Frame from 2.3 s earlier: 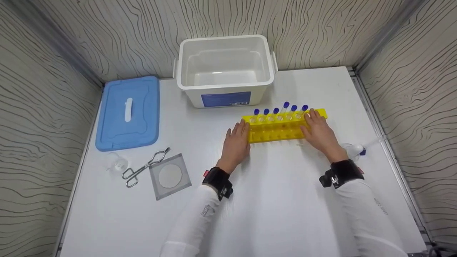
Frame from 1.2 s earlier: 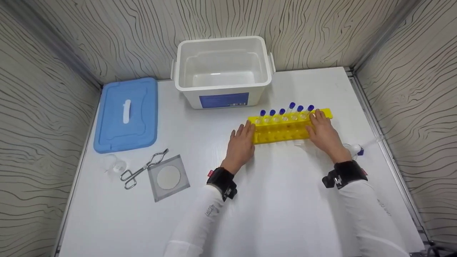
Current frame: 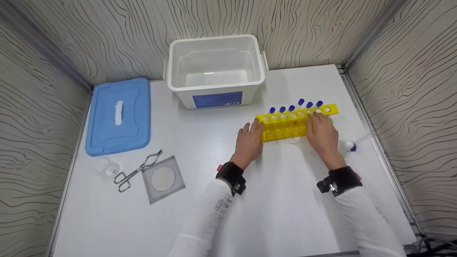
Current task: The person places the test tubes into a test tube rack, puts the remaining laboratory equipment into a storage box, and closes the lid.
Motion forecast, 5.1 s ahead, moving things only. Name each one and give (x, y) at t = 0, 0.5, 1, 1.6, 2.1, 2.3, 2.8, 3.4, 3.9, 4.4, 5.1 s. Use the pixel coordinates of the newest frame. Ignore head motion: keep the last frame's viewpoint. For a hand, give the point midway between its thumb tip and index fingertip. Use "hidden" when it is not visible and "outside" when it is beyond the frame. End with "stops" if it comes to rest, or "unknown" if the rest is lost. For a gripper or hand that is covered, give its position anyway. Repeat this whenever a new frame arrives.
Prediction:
yellow rack with blue-capped test tubes: (296, 122) (300, 123) (301, 122) (301, 122) (303, 120) (305, 119) (311, 119) (318, 119) stops
left hand: (267, 137) (271, 138) (272, 138) (271, 138) (261, 136) (255, 134) (234, 129) (201, 107) (197, 98) stops
right hand: (312, 124) (287, 135) (278, 136) (279, 133) (283, 131) (285, 130) (291, 130) (297, 128) (300, 128) (301, 129) (292, 130)

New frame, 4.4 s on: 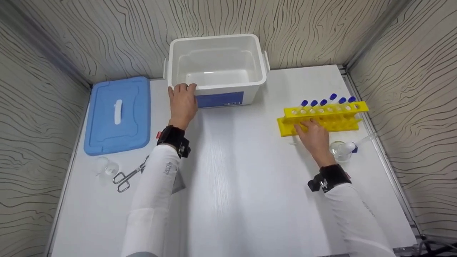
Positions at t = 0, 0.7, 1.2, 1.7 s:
white plastic storage box: (216, 71) (217, 72) (217, 78) (218, 84)
left hand: (200, 97) (200, 100) (200, 105) (201, 113)
right hand: (303, 130) (294, 131) (272, 125) (263, 112)

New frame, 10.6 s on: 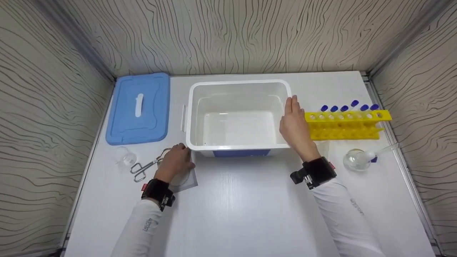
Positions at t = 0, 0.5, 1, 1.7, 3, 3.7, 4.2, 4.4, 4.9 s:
square wire gauze with white center: (177, 173) (177, 173) (180, 173) (177, 166) (159, 128) (159, 105) (178, 95) (190, 93) (218, 103)
left hand: (199, 164) (199, 167) (198, 164) (186, 150) (162, 113) (158, 91) (178, 82) (192, 83) (228, 97)

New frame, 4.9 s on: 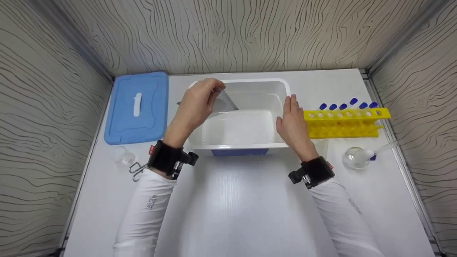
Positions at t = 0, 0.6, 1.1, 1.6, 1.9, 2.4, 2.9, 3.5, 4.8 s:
square wire gauze with white center: (216, 102) (219, 124) (219, 133) (220, 136) (222, 138) (225, 134) stops
left hand: (226, 96) (236, 118) (233, 135) (234, 140) (235, 139) (235, 128) (213, 109) (183, 112) (165, 159)

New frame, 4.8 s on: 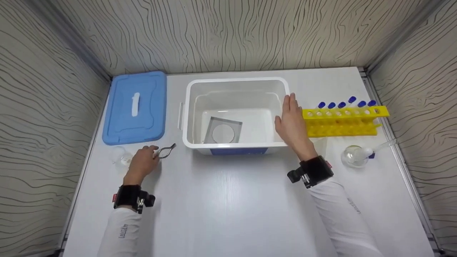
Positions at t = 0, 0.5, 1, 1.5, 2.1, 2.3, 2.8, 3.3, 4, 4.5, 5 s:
metal crucible tongs: (152, 160) (152, 161) (154, 163) (155, 160) (156, 153) (156, 151) (151, 137) (156, 117) (181, 97) (211, 97) (223, 113)
left hand: (163, 159) (164, 162) (166, 165) (167, 165) (168, 157) (168, 155) (161, 140) (166, 121) (191, 100) (221, 101) (231, 121)

